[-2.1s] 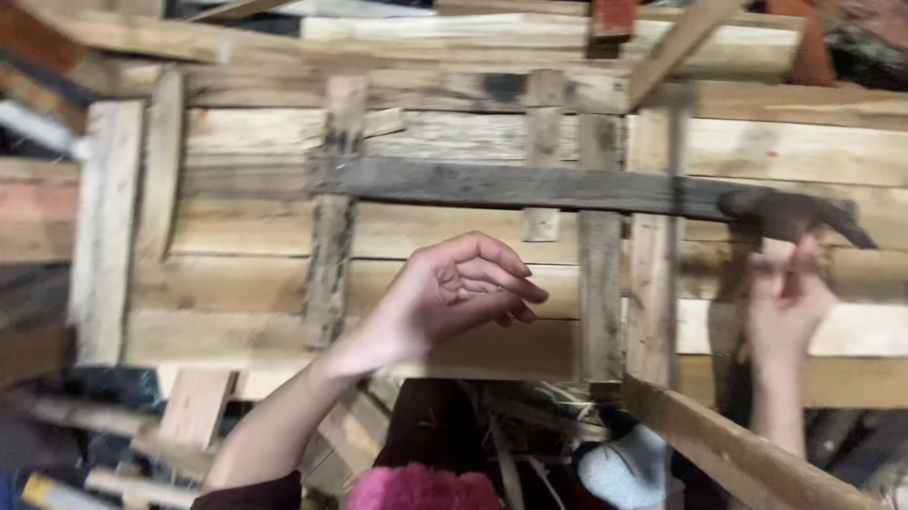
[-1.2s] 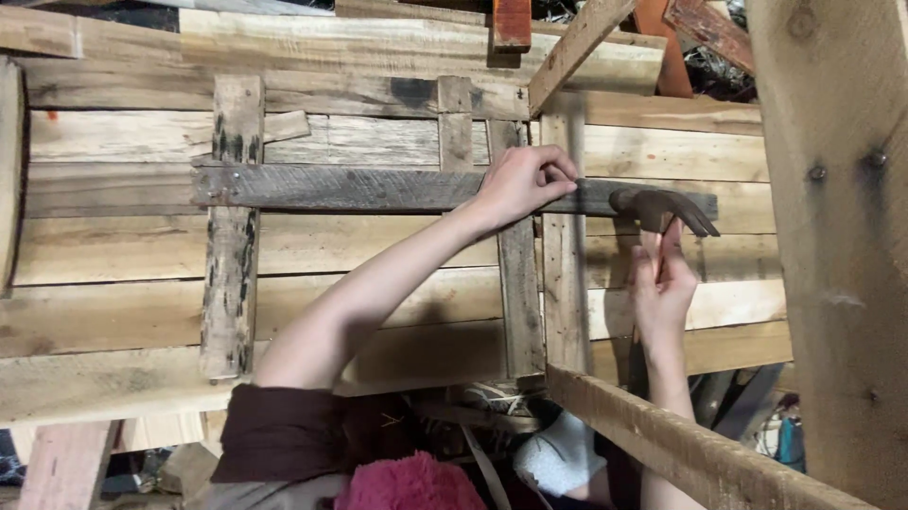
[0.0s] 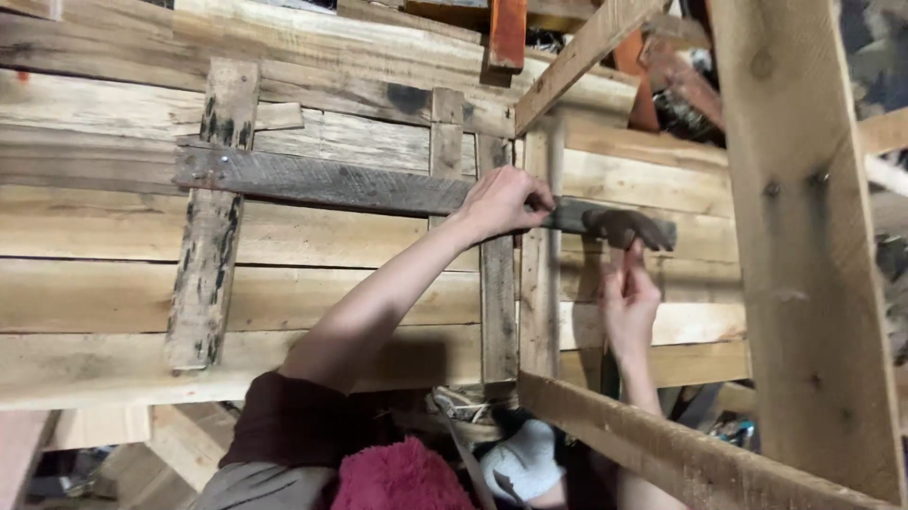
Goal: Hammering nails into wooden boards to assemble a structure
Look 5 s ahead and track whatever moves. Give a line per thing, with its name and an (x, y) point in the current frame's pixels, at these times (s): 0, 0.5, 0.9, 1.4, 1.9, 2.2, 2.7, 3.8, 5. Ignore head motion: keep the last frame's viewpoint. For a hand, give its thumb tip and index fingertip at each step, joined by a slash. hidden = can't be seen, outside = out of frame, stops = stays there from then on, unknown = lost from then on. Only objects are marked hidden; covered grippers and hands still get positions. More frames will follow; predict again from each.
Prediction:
claw hammer: (621, 244) (612, 237) (624, 235) (605, 231) (632, 230) (637, 230) (622, 231) (661, 210) (671, 196)
left hand: (542, 217)/(549, 209) (548, 223)/(549, 218) (547, 224)/(544, 220) (543, 222)/(538, 220) (551, 245)/(547, 216) (546, 245)/(544, 216) (517, 189)/(537, 157) (516, 153)/(510, 133) (522, 150)/(509, 119)
right hand: (609, 266)/(628, 240) (596, 261)/(604, 239) (604, 252)/(602, 243) (591, 256)/(592, 263) (614, 250)/(609, 235) (616, 251)/(617, 227) (607, 254)/(616, 222) (637, 241)/(630, 234) (657, 224)/(653, 233)

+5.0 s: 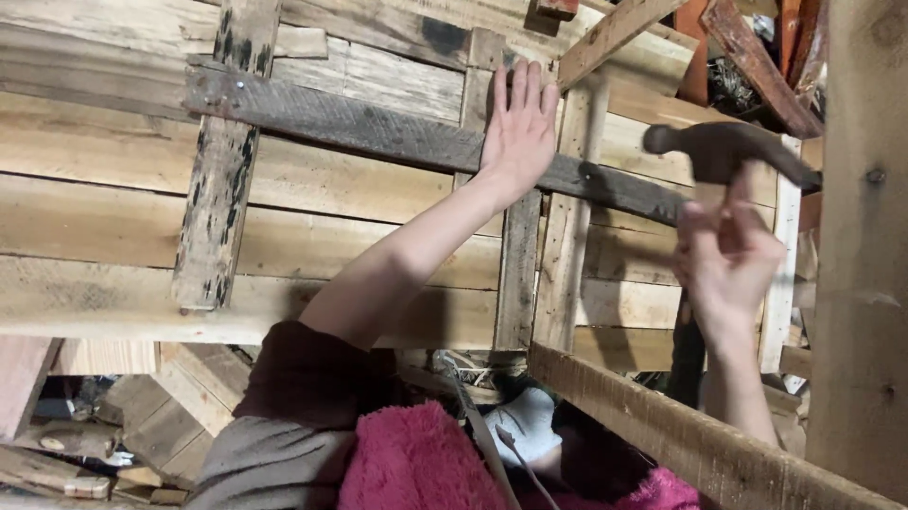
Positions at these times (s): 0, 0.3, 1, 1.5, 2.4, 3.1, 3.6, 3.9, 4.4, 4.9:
claw hammer: (717, 181) (675, 193) (653, 204) (655, 193) (703, 176) (711, 191) (670, 201) (684, 204) (675, 194) (760, 178)
right hand: (695, 210)/(689, 219) (664, 221)/(648, 220) (640, 237)/(623, 237) (644, 223)/(633, 214) (682, 199)/(668, 198) (688, 219)/(674, 220) (645, 229)/(633, 238) (661, 234)/(656, 244) (658, 231)/(641, 246) (721, 220)/(773, 176)

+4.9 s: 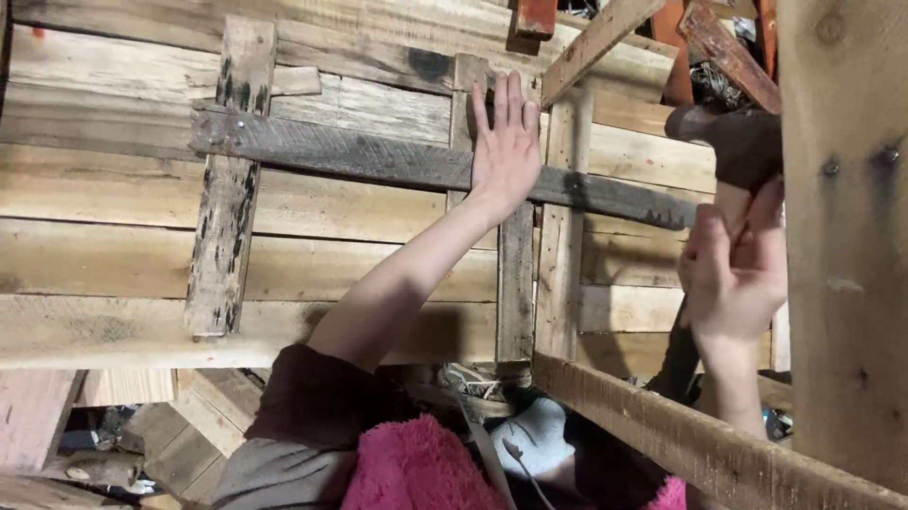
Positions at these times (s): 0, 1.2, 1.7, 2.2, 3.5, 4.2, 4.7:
claw hammer: (741, 173) (688, 184) (648, 227) (639, 223) (610, 217) (626, 222) (620, 213)
left hand: (534, 124)/(520, 87) (535, 123)/(521, 87) (572, 203)/(567, 187) (570, 191)/(560, 189) (551, 201)/(548, 195) (521, 140)/(541, 143) (512, 125)/(520, 78)
right hand: (707, 217)/(754, 170) (664, 216)/(673, 248) (636, 241)/(668, 216) (629, 240)/(666, 219) (594, 239)/(604, 203) (605, 247)/(601, 256) (604, 235)/(607, 209)

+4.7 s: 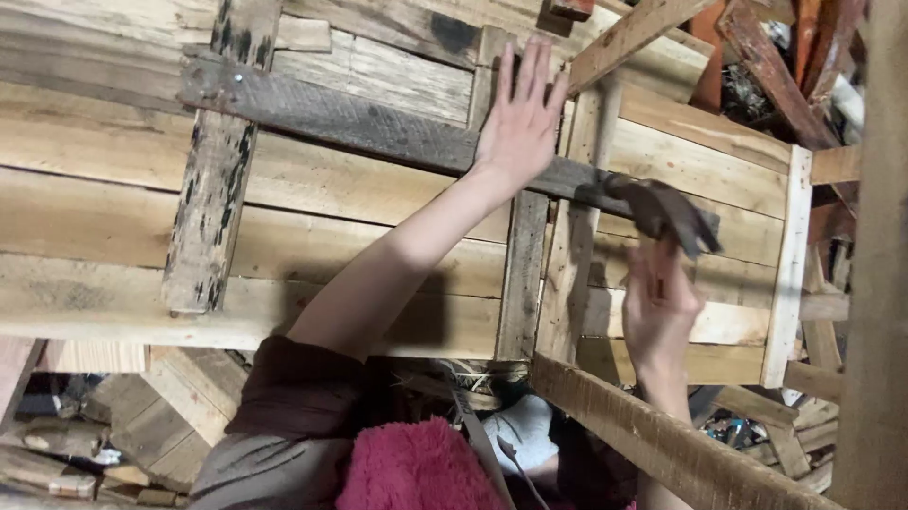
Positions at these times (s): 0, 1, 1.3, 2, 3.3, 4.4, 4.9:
claw hammer: (657, 228) (654, 209) (707, 216) (664, 214) (650, 209) (679, 232) (705, 216)
right hand: (635, 249)/(644, 223) (642, 242)/(656, 203) (664, 253)/(693, 223) (651, 248)/(644, 247) (635, 242)/(623, 249) (654, 252)/(663, 229) (674, 250)/(656, 263)

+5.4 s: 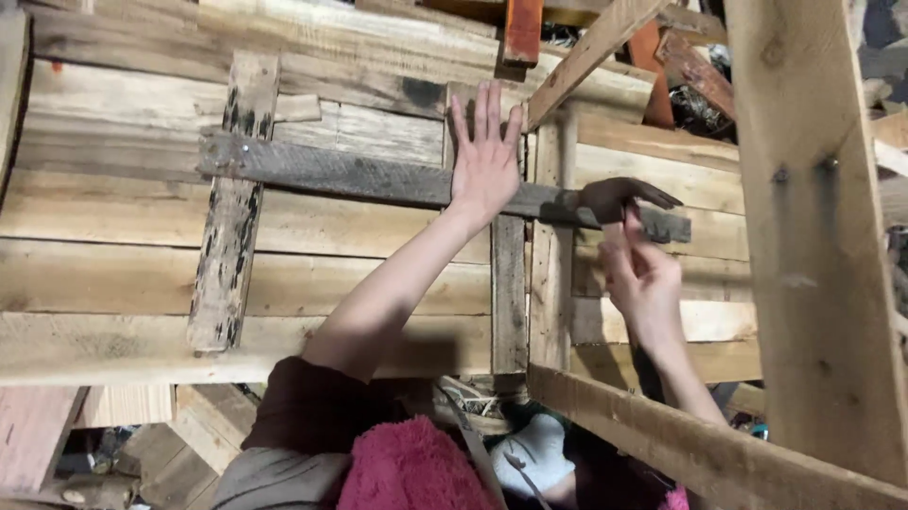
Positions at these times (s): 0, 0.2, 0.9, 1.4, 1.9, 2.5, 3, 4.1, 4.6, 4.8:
claw hammer: (613, 215) (664, 208) (632, 223) (649, 222) (632, 229) (622, 233) stops
left hand: (508, 147)/(510, 107) (505, 151)/(512, 102) (512, 143)/(509, 112) (506, 146)/(511, 103) (549, 185)/(550, 164) (563, 212)/(555, 200) (555, 211)/(552, 201) (546, 209)/(546, 205) (549, 239)/(561, 193) (522, 161)/(525, 139)
right hand: (611, 249)/(601, 245) (642, 246)/(642, 233) (615, 255)/(610, 251) (635, 260)/(631, 277) (622, 257)/(646, 228) (603, 256)/(633, 229) (610, 255)/(636, 233) (600, 258)/(613, 217) (603, 259)/(625, 226) (609, 260)/(631, 228)

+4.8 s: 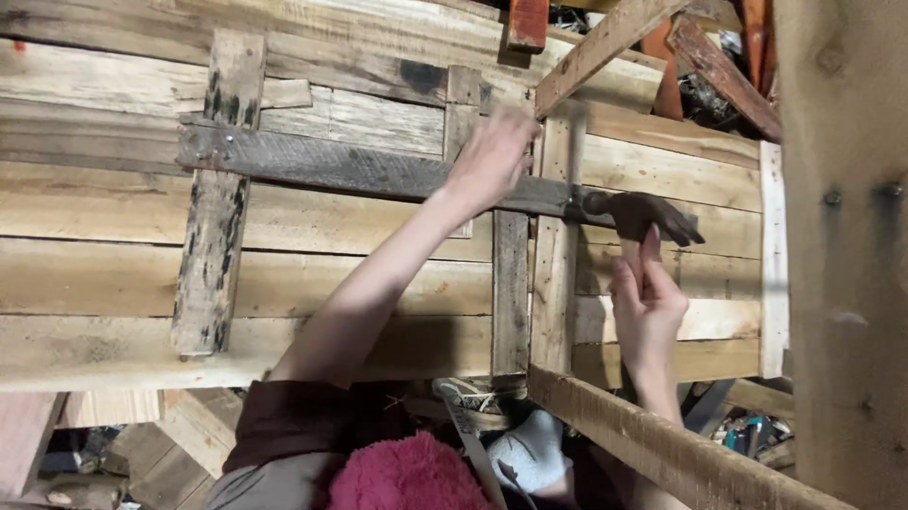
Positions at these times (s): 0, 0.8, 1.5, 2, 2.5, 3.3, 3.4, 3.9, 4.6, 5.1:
claw hammer: (636, 235) (644, 228) (627, 228) (635, 229) (636, 224) (634, 224) (634, 222) (627, 228) (644, 212) (622, 226)
left hand: (530, 155)/(533, 131) (523, 146)/(525, 105) (570, 207)/(571, 190) (574, 151)/(574, 156) (567, 187)/(570, 185) (566, 198)/(568, 192) (564, 199)/(565, 192) (562, 202)/(559, 195) (557, 205)/(552, 199) (537, 151)/(552, 135)
right hand: (622, 262)/(646, 229) (626, 249)/(630, 220) (606, 245)/(618, 246) (613, 245)/(622, 243) (616, 242)/(628, 244) (616, 241)/(629, 241) (616, 240)/(625, 239) (613, 242)/(616, 224) (624, 232)/(635, 196) (613, 248)/(624, 215)

